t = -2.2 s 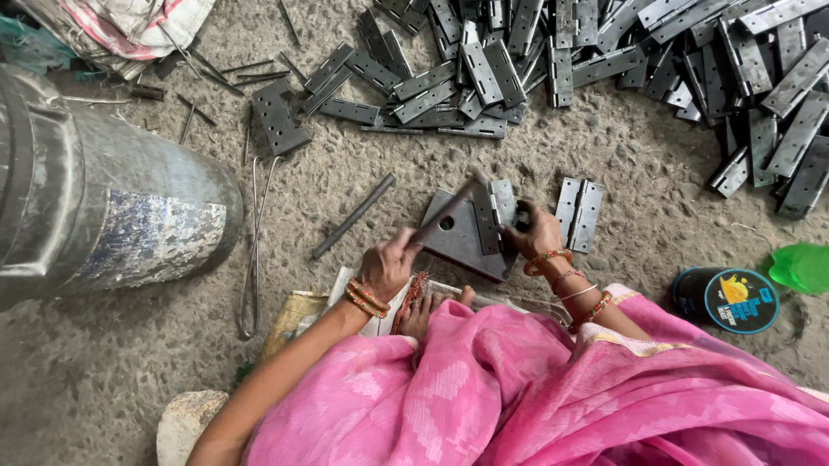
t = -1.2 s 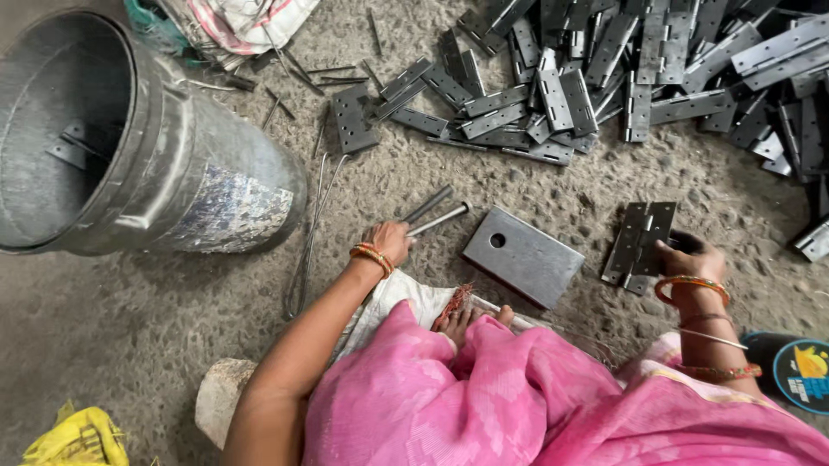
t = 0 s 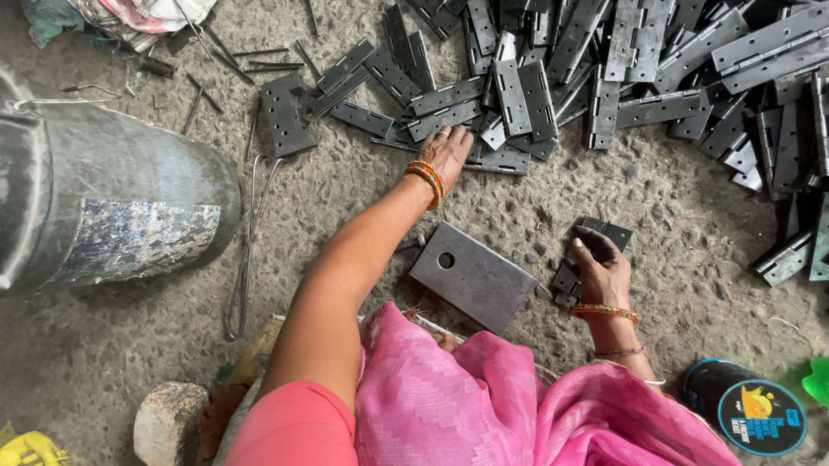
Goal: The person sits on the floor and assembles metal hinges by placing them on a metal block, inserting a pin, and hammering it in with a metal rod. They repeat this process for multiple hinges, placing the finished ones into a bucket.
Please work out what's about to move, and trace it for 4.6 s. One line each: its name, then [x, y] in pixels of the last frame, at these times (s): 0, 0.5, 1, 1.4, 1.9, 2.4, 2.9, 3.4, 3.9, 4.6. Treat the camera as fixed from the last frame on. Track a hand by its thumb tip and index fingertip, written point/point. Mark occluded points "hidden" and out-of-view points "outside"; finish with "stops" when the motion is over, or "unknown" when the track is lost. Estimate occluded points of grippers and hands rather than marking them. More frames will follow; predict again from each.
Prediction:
plain metal rod: [343, 246] [343, 246] [343, 246] [343, 246] [343, 246] [343, 246] [343, 246] [343, 246] [343, 246] [369, 221]
steel hinge: [466, 149] [456, 161] [454, 191] [461, 238] [485, 273] [513, 270] [512, 270] [494, 253] [497, 251] [503, 248]
left hand: [455, 154]/[468, 135] [448, 153]/[458, 140] [462, 190]/[460, 182] [447, 235]/[454, 218] [477, 281]/[475, 259] [502, 288]/[492, 274] [491, 267]/[484, 267] [476, 236]/[478, 243] [503, 265]/[500, 257] [341, 230]/[341, 214]
right hand: [576, 242]/[576, 230] [575, 243]/[575, 230] [546, 240]/[547, 227] [522, 248]/[522, 234] [494, 246]/[486, 252] [544, 251]/[518, 235] [542, 249]/[524, 262] [529, 242]/[514, 245] [488, 277]/[506, 235] [506, 251]/[505, 239]

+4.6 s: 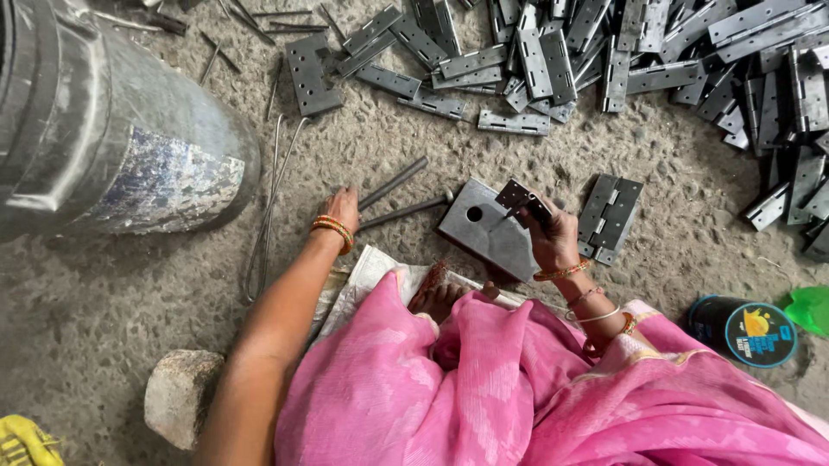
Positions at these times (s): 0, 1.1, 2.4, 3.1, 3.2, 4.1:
plain metal rod: [382, 190] [195, 339] [394, 174] hidden hidden [371, 204]
steel hinge: [525, 205] [512, 199] [557, 211] [608, 216] stops
steel hinge: [514, 122] [514, 122] [514, 122] [514, 122] [514, 122] [499, 150]
left hand: [351, 200]/[351, 184] [394, 235]/[392, 178] [376, 191]/[362, 193] [453, 163]/[453, 153] [473, 148]/[476, 136] [486, 164]/[477, 157]
right hand: [524, 211]/[523, 200] [501, 204]/[501, 183] [558, 192]/[571, 183] [637, 191]/[642, 180] [635, 193]/[636, 182] [578, 190]/[574, 178]

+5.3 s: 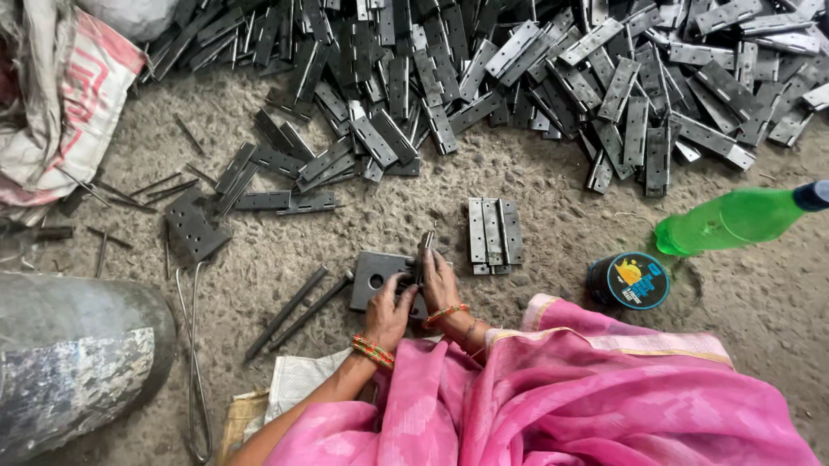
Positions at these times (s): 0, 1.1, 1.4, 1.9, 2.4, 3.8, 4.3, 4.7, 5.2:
plain metal rod: [286, 313] [286, 313] [285, 309] [295, 303] [285, 223] [360, 289] [313, 278] [279, 296] [263, 332]
steel hinge: [422, 263] [425, 264] [420, 258] [418, 269] [408, 276] [435, 264] [439, 255] [508, 215] [504, 219]
left hand: [417, 285]/[409, 275] [411, 278]/[396, 249] [320, 295]/[310, 290] [286, 323]/[277, 313] [301, 266]/[299, 270] [363, 314]/[347, 317] [320, 301]/[308, 308] [277, 312]/[269, 313] [313, 239]/[315, 222]
right hand: [425, 242]/[416, 250] [434, 237]/[424, 248] [424, 260]/[422, 235] [430, 280]/[441, 247] [456, 235]/[456, 228] [449, 271]/[458, 254] [453, 249]/[458, 240] [518, 213]/[526, 211] [506, 211]/[509, 200]

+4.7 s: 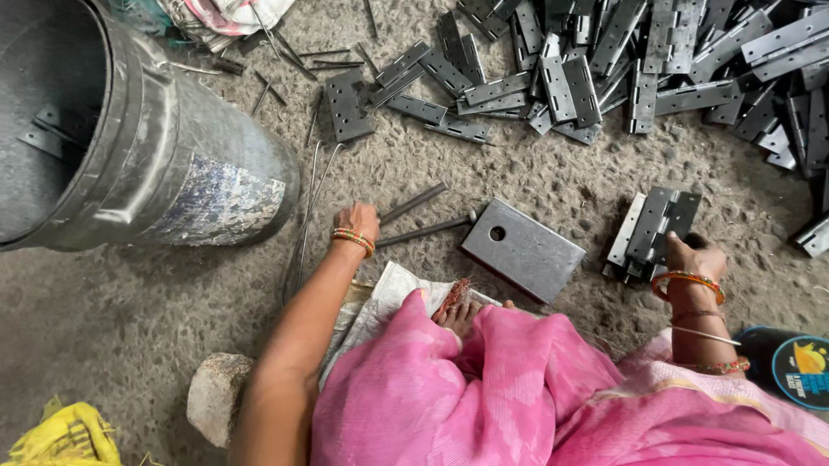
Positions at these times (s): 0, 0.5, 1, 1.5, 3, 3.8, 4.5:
plain metal rod: [404, 207] [385, 235] stops
steel hinge: [457, 128] [457, 128] [466, 126] [462, 143] [517, 187] [536, 218] [507, 222]
left hand: [379, 218]/[371, 216] [441, 164]/[449, 149] [471, 132]/[473, 123] [455, 147]/[473, 127] [504, 196]/[516, 178] [516, 220]/[513, 204] [476, 208]/[477, 207]
right hand: [668, 230]/[678, 232] [660, 223]/[669, 212] [621, 202]/[622, 194] [617, 196]/[617, 189] [571, 214]/[570, 201] [538, 193]/[533, 191] [515, 209]/[511, 203]

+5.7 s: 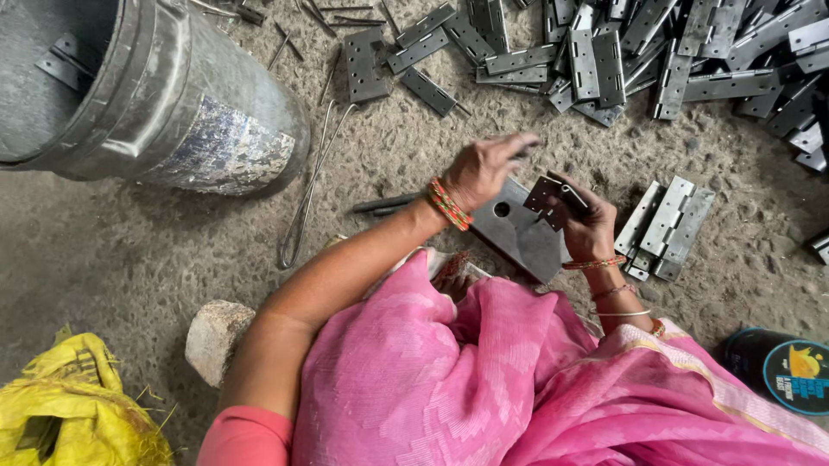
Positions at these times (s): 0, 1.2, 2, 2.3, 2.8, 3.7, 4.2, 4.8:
plain metal rod: [387, 202] [449, 171] [558, 187] [569, 23] [542, 164] [422, 165] [421, 173] [426, 176]
steel hinge: [557, 201] [558, 193] [554, 203] [553, 198] [550, 201] [578, 211] [676, 221] [672, 222]
left hand: [512, 161]/[529, 141] [426, 183]/[414, 175] [514, 215]/[513, 199] [490, 154]/[479, 99] [507, 193]/[505, 171] [396, 187]/[392, 176] [408, 180]/[410, 178] [443, 124]/[453, 104]
right hand: [549, 200]/[555, 178] [551, 197]/[553, 174] [546, 207]/[548, 191] [549, 205]/[550, 188] [544, 209]/[548, 187] [593, 193]/[593, 193] [701, 197]/[707, 195] [665, 200]/[668, 189]

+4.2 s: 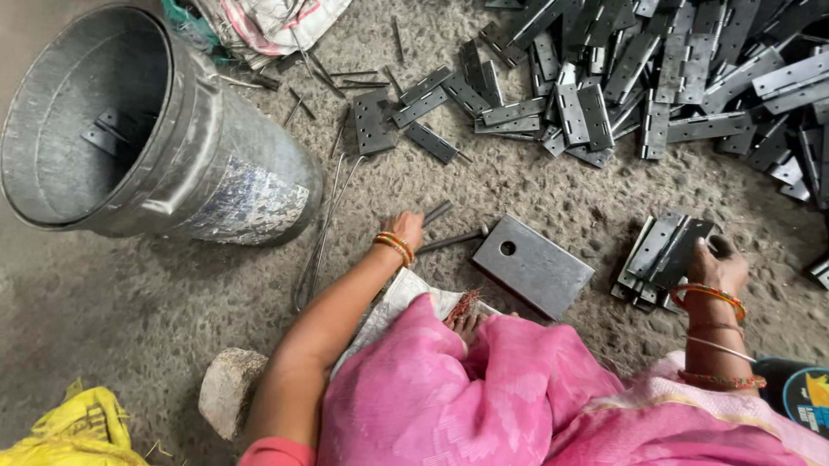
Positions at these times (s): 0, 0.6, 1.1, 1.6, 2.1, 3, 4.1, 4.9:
plain metal rod: [427, 217] [432, 220] [432, 220] hidden hidden hidden [419, 230] [413, 242]
steel hinge: [431, 142] [429, 140] [430, 160] [475, 177] [483, 181] [553, 250] [590, 240] [569, 247]
left hand: [414, 225]/[417, 222] [446, 171]/[454, 153] [455, 169]/[453, 170] [473, 182]/[466, 173] [473, 190]/[462, 185] [501, 250]/[499, 232] [407, 239]/[396, 231] [380, 272]/[383, 251]
right hand: [697, 230]/[703, 227] [663, 234]/[665, 224] [641, 236]/[641, 225] [613, 223]/[611, 212] [565, 246]/[560, 237] [542, 230]/[542, 232] [595, 248]/[599, 241] [559, 260]/[564, 241]

